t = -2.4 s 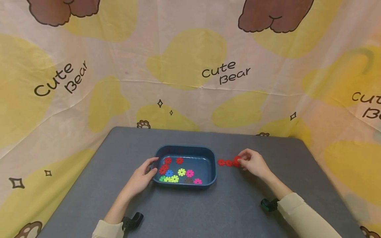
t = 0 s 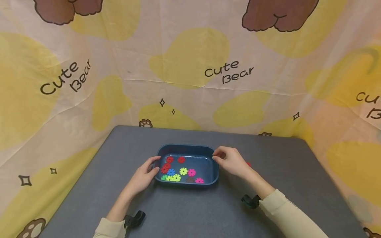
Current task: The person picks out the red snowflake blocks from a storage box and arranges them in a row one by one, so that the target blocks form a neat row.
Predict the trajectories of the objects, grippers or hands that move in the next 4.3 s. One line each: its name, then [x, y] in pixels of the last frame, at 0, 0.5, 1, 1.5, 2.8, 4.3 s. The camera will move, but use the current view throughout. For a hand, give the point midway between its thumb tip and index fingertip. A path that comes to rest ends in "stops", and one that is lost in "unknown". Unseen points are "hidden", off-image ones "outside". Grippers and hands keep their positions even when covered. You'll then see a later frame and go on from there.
red snowflake block: [165, 170] [165, 170] [165, 170] [165, 170] [165, 169] [181, 165]
right hand: [211, 159] [192, 162] [179, 165] [169, 166] [162, 170] [179, 166]

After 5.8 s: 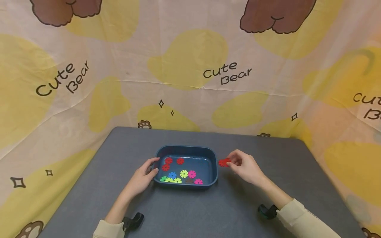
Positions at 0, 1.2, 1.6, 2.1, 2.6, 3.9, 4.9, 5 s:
red snowflake block: [226, 161] [254, 164] stops
right hand: [226, 163] [252, 164] [253, 164] [245, 156] [225, 152] [181, 159] [176, 160] [175, 161]

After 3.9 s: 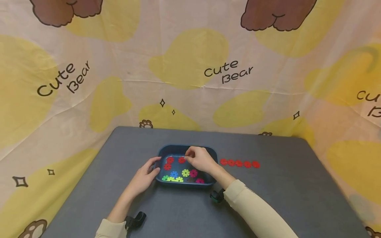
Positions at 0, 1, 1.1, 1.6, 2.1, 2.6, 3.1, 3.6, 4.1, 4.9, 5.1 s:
red snowflake block: [182, 160] [181, 160] [181, 160] [181, 162] [183, 162] [189, 161] [198, 159] [218, 156] [242, 156] [265, 161] [265, 162]
right hand: [182, 158] [177, 159] [177, 160] [176, 166] [179, 166] [183, 163] [193, 162] [213, 158] [237, 157] [260, 162] [260, 163]

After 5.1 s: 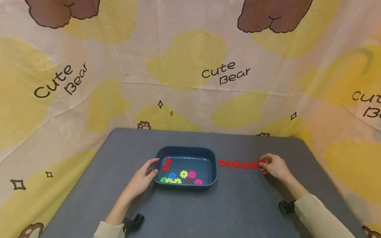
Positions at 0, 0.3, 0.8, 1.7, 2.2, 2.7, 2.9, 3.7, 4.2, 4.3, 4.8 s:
right hand: [258, 163] [258, 164] [259, 165] [252, 162] [231, 158] [211, 157] [204, 157] [177, 162] [166, 164] [164, 164] [162, 167]

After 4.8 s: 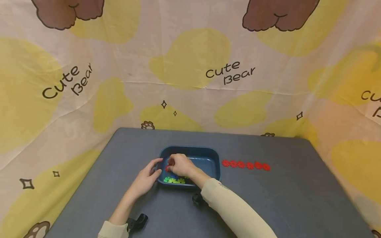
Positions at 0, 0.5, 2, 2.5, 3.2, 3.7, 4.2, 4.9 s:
red snowflake block: [168, 168] [169, 169] [187, 165] [200, 167] [231, 166] [255, 163] [270, 162] [276, 166]
right hand: [166, 166] [166, 169] [183, 166] [197, 169] [229, 168] [254, 163] [268, 162] [274, 167]

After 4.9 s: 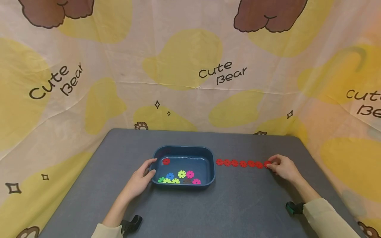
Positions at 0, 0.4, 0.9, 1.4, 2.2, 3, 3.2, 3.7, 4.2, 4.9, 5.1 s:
right hand: [266, 165] [265, 163] [248, 159] [225, 156] [193, 157] [168, 160] [164, 160] [161, 161] [162, 165] [162, 168] [163, 168]

